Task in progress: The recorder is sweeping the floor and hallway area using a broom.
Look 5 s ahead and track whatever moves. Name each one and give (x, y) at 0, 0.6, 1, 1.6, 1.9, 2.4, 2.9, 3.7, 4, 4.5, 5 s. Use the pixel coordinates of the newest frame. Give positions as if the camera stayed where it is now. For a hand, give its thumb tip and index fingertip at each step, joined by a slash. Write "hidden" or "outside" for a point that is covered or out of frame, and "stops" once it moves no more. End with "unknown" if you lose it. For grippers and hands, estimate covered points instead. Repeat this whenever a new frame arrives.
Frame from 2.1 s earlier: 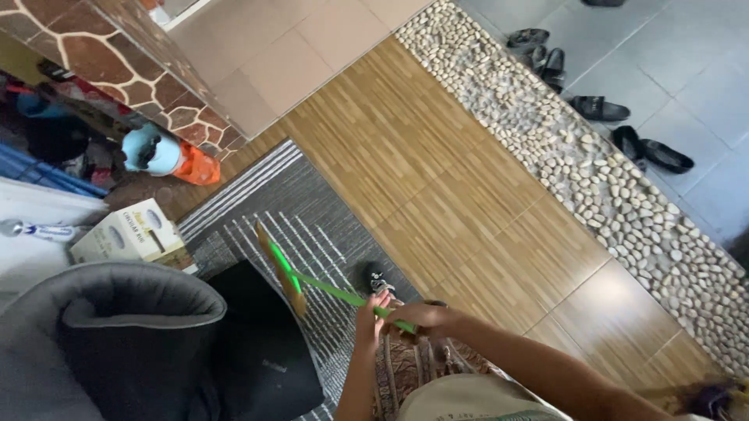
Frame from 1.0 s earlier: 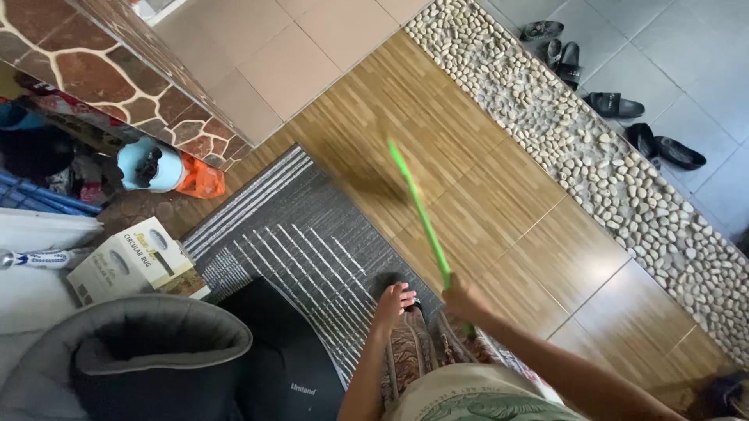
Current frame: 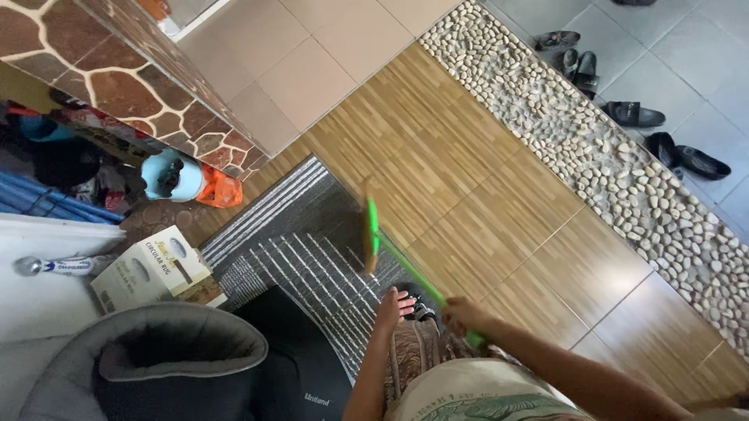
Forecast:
green-handled broom: (396, 254) (405, 240) (400, 212) (403, 253) (419, 237) (353, 263) (431, 222) (345, 263) (368, 205) (323, 245) (389, 164)
left hand: (394, 286)/(408, 291) (398, 283)/(410, 287) (399, 283)/(411, 289) (396, 287)/(409, 291) (394, 290)/(405, 292) (396, 279)/(413, 287) (396, 283)/(409, 287) (369, 278)/(388, 276) (367, 266)/(383, 265) (361, 249)/(379, 253) (380, 221)/(393, 224)
right hand: (444, 315)/(444, 319) (460, 269)/(454, 275) (443, 298)/(445, 293) (459, 260)/(454, 266) (458, 263)/(455, 266) (418, 298)/(417, 306) (467, 249)/(462, 255) (396, 262)/(394, 270) (397, 227)/(395, 233) (380, 250)/(380, 257) (420, 181)/(416, 185)

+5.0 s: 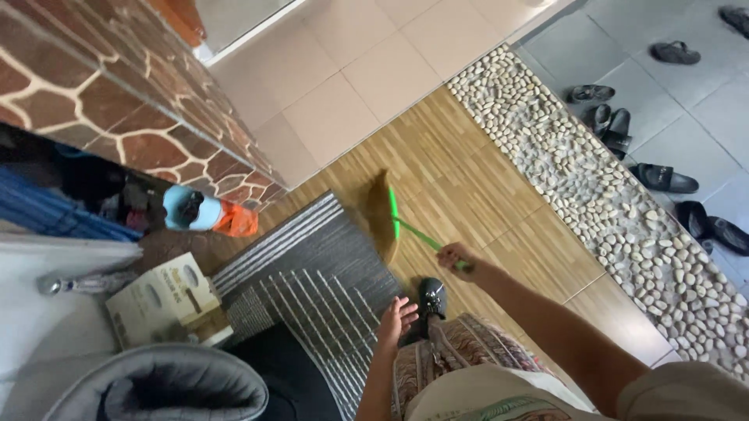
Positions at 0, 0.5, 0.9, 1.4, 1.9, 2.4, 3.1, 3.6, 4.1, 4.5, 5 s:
green-handled broom: (410, 230) (386, 228) (453, 207) (395, 177) (399, 230) (413, 192) (444, 257) (458, 404) outside (456, 371) outside
left hand: (396, 297)/(408, 298) (420, 262)/(430, 273) (415, 261)/(428, 269) (399, 251)/(415, 269) (383, 257)/(395, 273) (390, 262)/(397, 277) (392, 295)/(396, 306) outside outside (410, 409)/(406, 420) (414, 358)/(415, 370)
right hand: (441, 252)/(436, 256) (438, 275)/(427, 280) (473, 239)/(472, 243) (415, 266)/(414, 257) (429, 264)/(424, 267) (408, 281)/(405, 274) (403, 316)/(402, 317) outside outside outside outside

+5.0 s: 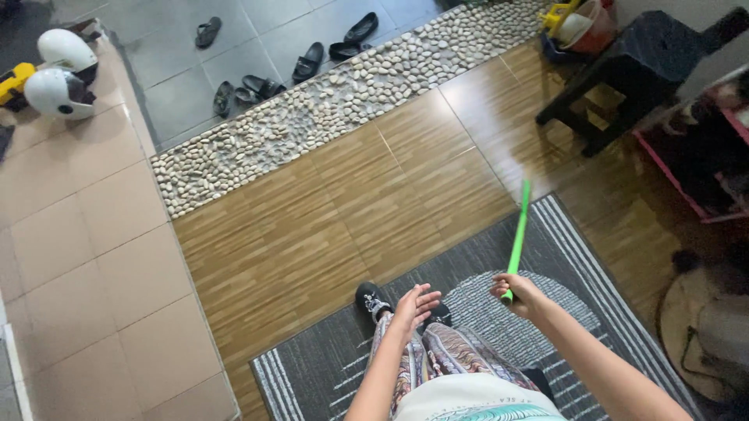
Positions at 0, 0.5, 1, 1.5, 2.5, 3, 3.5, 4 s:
green-handled broom: (520, 232) (371, 239) (387, 161) (410, 194) (358, 86) (323, 149) (282, 103) (339, 128)
left hand: (417, 285)/(430, 286) (389, 277)/(399, 282) (370, 229)/(383, 231) (319, 233)/(332, 231) (320, 149)/(328, 147) (326, 167)/(331, 167) (339, 102)/(351, 104) (362, 144)/(367, 145)
right hand: (493, 275)/(504, 280) (396, 292)/(400, 292) (445, 209)/(437, 209) (393, 223)/(394, 225) (370, 129)/(376, 126) (352, 174)/(358, 172) (353, 116)/(359, 116) (358, 143)/(360, 142)

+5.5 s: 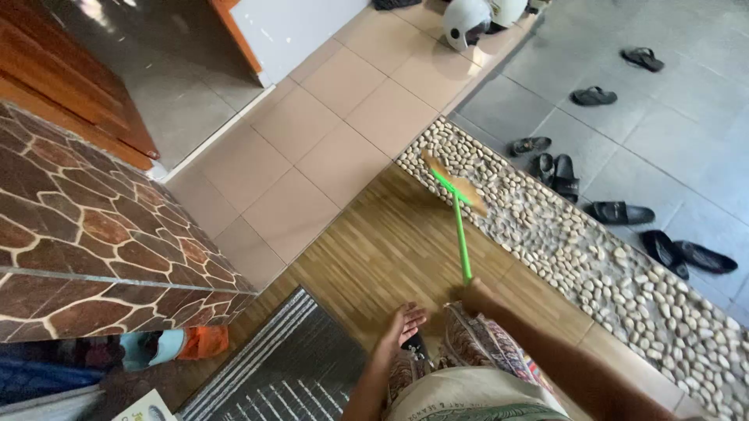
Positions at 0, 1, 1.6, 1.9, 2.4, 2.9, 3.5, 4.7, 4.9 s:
green-handled broom: (458, 216) (466, 202) (410, 231) (426, 206) (447, 167) (428, 239) (351, 216) (358, 202) (317, 253)
left hand: (406, 303)/(418, 303) (443, 270)/(455, 269) (449, 242)/(463, 246) (448, 234)/(460, 236) (454, 230)/(467, 235) (478, 239)/(479, 243) (411, 245)/(420, 255) (358, 269)/(375, 273) (363, 267)/(379, 276)
right hand: (451, 293)/(458, 298) (506, 240)/(505, 240) (473, 237)/(472, 242) (480, 208)/(473, 214) (475, 230)/(479, 231) (471, 247)/(477, 249) (415, 254)/(425, 263) (396, 264)/(400, 269) (391, 271)/(400, 275)

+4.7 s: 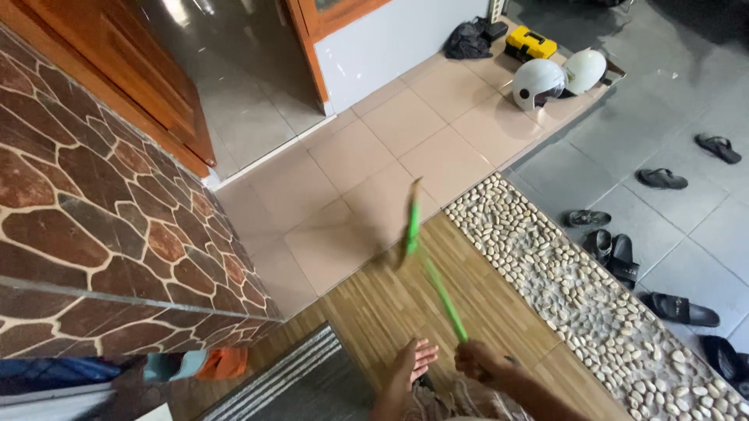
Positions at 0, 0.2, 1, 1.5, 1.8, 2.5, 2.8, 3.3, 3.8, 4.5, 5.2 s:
green-handled broom: (427, 267) (375, 311) (456, 248) (392, 328) (426, 292) (399, 318) (466, 278) (406, 285) (436, 298) (392, 284) (457, 247)
left hand: (413, 336)/(428, 342) (418, 335)/(430, 345) (430, 332)/(446, 340) (448, 361)/(458, 374) (445, 346)/(451, 356) (428, 346)/(441, 354) (423, 346)/(431, 349) (428, 339)/(444, 347) (425, 346)/(433, 348) (406, 333)/(423, 338) (423, 302)/(436, 305)
right hand: (459, 342)/(464, 350) (452, 348)/(462, 355) (454, 338)/(459, 342) (458, 362)/(460, 366) (433, 357)/(434, 366) (476, 348)/(476, 353) (503, 324)/(501, 328) (454, 358)/(457, 361) (508, 318)/(496, 318) (446, 341)/(451, 348) (510, 263)/(500, 270)

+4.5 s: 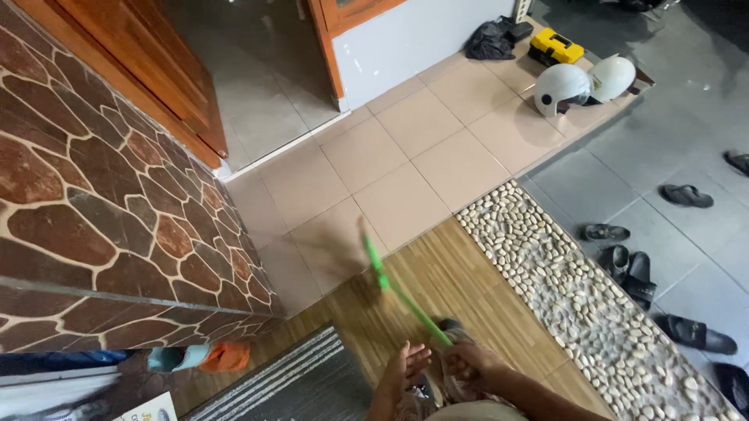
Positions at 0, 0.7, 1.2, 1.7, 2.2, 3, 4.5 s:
green-handled broom: (396, 290) (465, 256) (461, 222) (463, 249) (463, 192) (365, 225) (333, 185)
left hand: (407, 342)/(423, 347) (425, 311)/(439, 314) (466, 280)/(482, 288) (469, 276)/(482, 282) (425, 262)/(438, 268) (376, 248)/(381, 256) (376, 246)/(375, 251)
right hand: (447, 353)/(452, 361) (518, 276)/(507, 282) (499, 293)/(503, 293) (526, 263)/(515, 269) (449, 248)/(455, 252) (370, 260)/(367, 265) (361, 249)/(358, 264)

